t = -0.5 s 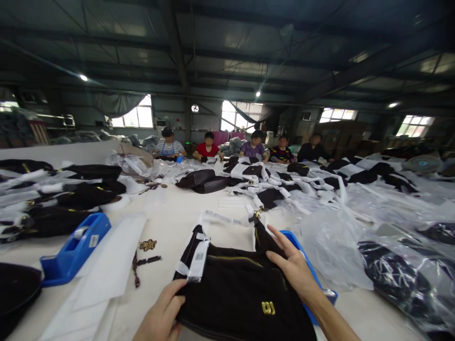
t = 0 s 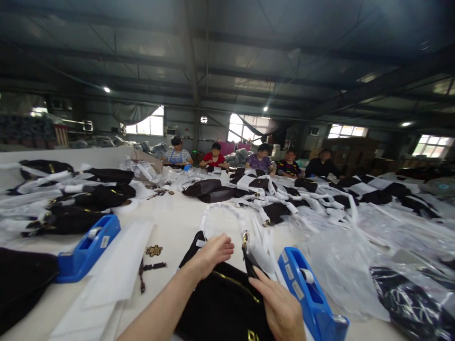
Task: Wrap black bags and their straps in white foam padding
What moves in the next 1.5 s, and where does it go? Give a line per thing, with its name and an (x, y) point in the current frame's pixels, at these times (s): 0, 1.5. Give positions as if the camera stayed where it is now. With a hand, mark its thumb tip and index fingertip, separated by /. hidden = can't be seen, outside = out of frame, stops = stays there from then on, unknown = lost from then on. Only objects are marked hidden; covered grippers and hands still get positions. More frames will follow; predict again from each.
black bag with gold logo and foam-wrapped strap: (224, 305) (240, 295)
blue tape dispenser: (309, 294) (312, 283)
left hand: (227, 236)/(233, 242) (236, 236)/(238, 226)
right hand: (267, 296)/(250, 282) (330, 339)/(321, 306)

